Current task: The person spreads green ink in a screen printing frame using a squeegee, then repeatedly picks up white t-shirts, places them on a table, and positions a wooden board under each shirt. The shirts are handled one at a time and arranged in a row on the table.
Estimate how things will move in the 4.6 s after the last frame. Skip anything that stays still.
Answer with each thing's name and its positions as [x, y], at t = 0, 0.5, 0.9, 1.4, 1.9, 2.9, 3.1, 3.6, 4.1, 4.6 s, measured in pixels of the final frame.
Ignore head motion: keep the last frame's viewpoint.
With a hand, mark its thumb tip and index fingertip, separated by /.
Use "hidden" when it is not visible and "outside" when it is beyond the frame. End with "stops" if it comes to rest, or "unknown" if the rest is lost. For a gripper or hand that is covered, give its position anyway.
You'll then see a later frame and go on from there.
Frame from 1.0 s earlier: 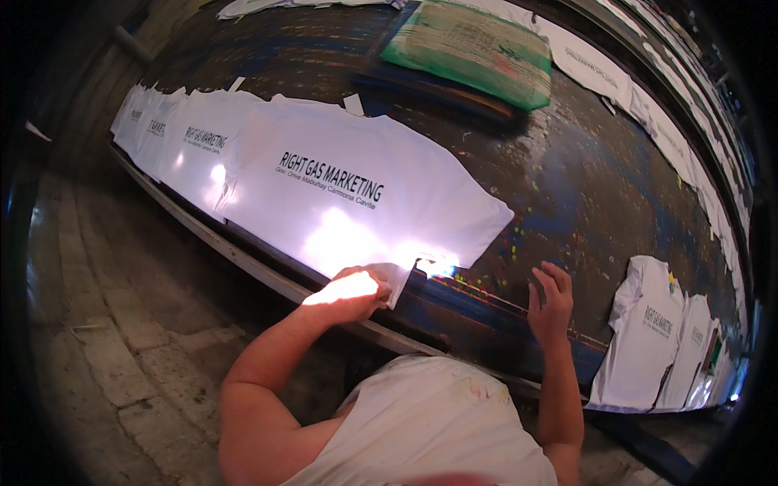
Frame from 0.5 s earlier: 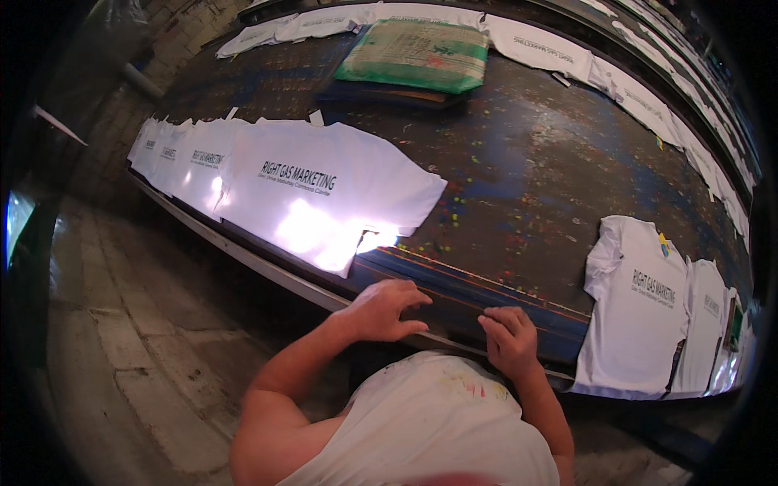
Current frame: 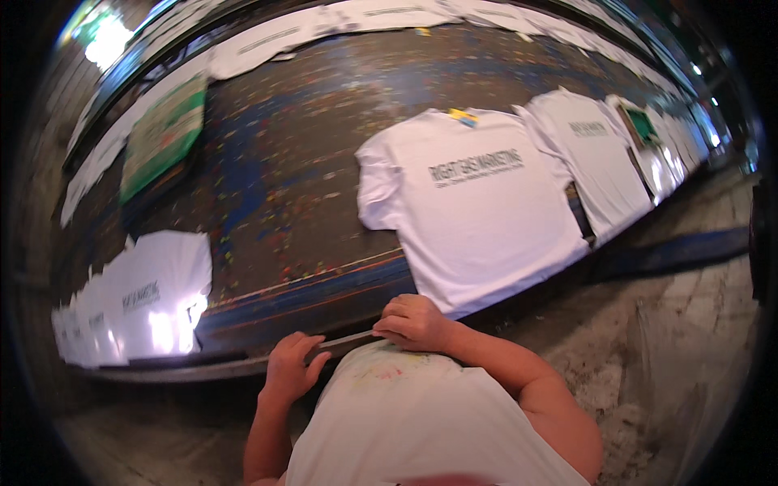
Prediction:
white printed t-shirt: [480, 204] [480, 204] [473, 208] [458, 210] [453, 211] [500, 202] [500, 201] [497, 202] [498, 202] [490, 191]
left hand: [327, 356]/[322, 340] [357, 256]/[354, 238] [331, 200]/[312, 167] [369, 249]/[362, 222] [433, 268]/[441, 249] [535, 294]/[538, 282] [533, 280]/[540, 264] [533, 275]/[550, 249] [521, 293]/[543, 280] [456, 219]/[463, 207]
right hand: [380, 332]/[384, 328] [443, 306]/[446, 303] [497, 304]/[502, 309] [511, 288]/[506, 278] [493, 285]/[488, 283] [546, 294]/[542, 287] [541, 287]/[543, 277] [529, 262]/[540, 244] [531, 281]/[534, 262] [582, 269]/[582, 271]

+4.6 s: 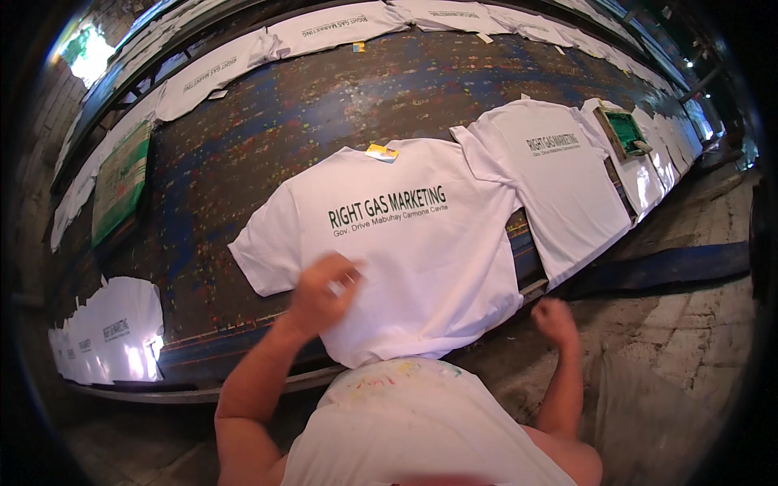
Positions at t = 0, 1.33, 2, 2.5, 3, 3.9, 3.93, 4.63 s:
white printed t-shirt: [395, 247] [392, 262] [198, 139] outside hidden [313, 323] [313, 314] [322, 280]
left hand: [354, 281]/[359, 268] [103, 200]/[98, 195] unknown
right hand: [535, 310]/[536, 311] [548, 100]/[545, 96] unknown

